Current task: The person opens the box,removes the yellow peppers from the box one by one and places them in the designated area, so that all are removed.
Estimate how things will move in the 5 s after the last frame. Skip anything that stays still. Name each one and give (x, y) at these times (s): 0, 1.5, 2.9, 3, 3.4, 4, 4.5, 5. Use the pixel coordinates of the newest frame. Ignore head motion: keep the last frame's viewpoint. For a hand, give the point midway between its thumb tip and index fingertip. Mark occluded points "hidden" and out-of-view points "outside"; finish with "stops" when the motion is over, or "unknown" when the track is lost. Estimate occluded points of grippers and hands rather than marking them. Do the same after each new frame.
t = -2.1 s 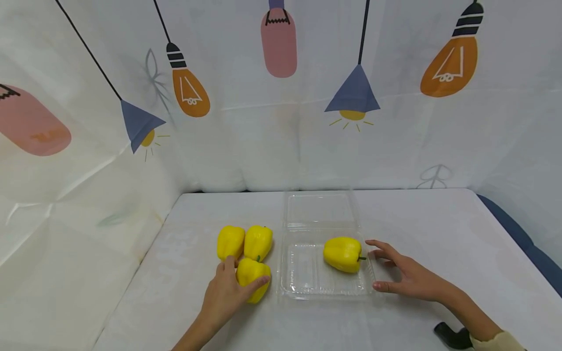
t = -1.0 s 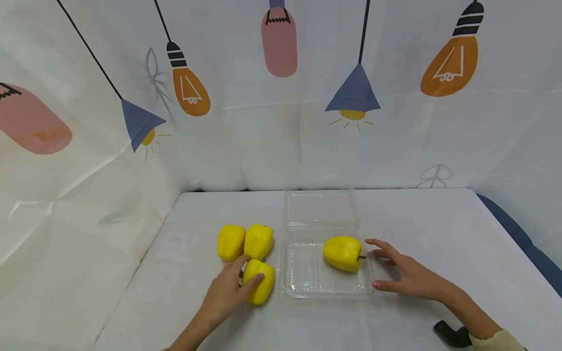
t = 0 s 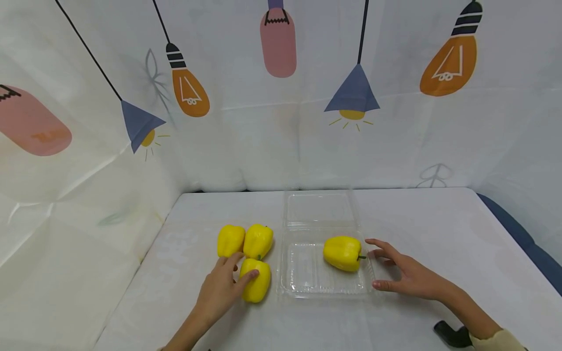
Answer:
left hand: (251, 267) (284, 253) (319, 251) (321, 252) (330, 254) (343, 259) (351, 261) (353, 263)

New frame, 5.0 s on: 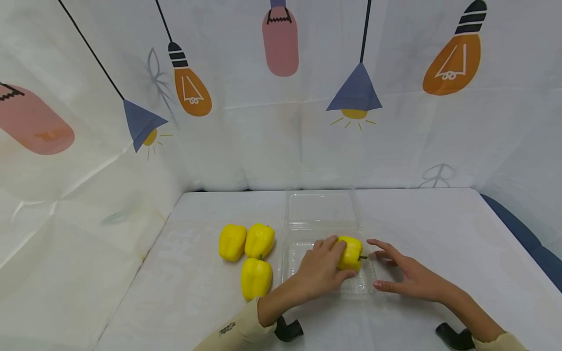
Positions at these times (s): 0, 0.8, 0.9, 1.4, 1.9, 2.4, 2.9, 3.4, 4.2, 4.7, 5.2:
yellow bell pepper: (348, 253) (349, 258) (349, 258) (350, 263) (346, 259) (337, 259) (320, 252) (309, 248) (286, 244) (269, 243) (251, 243)
left hand: (355, 263) (356, 263) (356, 263) (357, 266) (351, 259) (342, 257) (325, 248) (314, 245) (288, 241) (270, 240) (250, 242)

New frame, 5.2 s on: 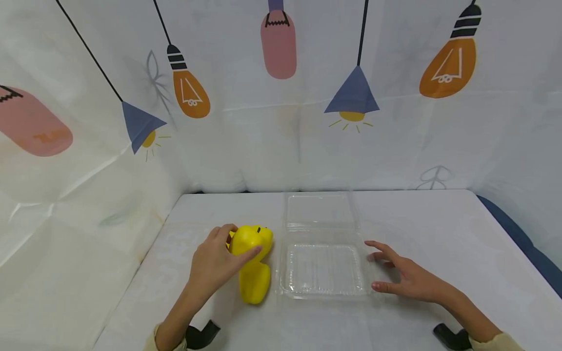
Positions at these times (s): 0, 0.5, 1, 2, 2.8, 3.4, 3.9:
yellow bell pepper: (249, 245) (233, 253) (225, 258) (222, 273) stops
left hand: (248, 244) (231, 247) (223, 254) (217, 274) (218, 279) (219, 276) (217, 269)

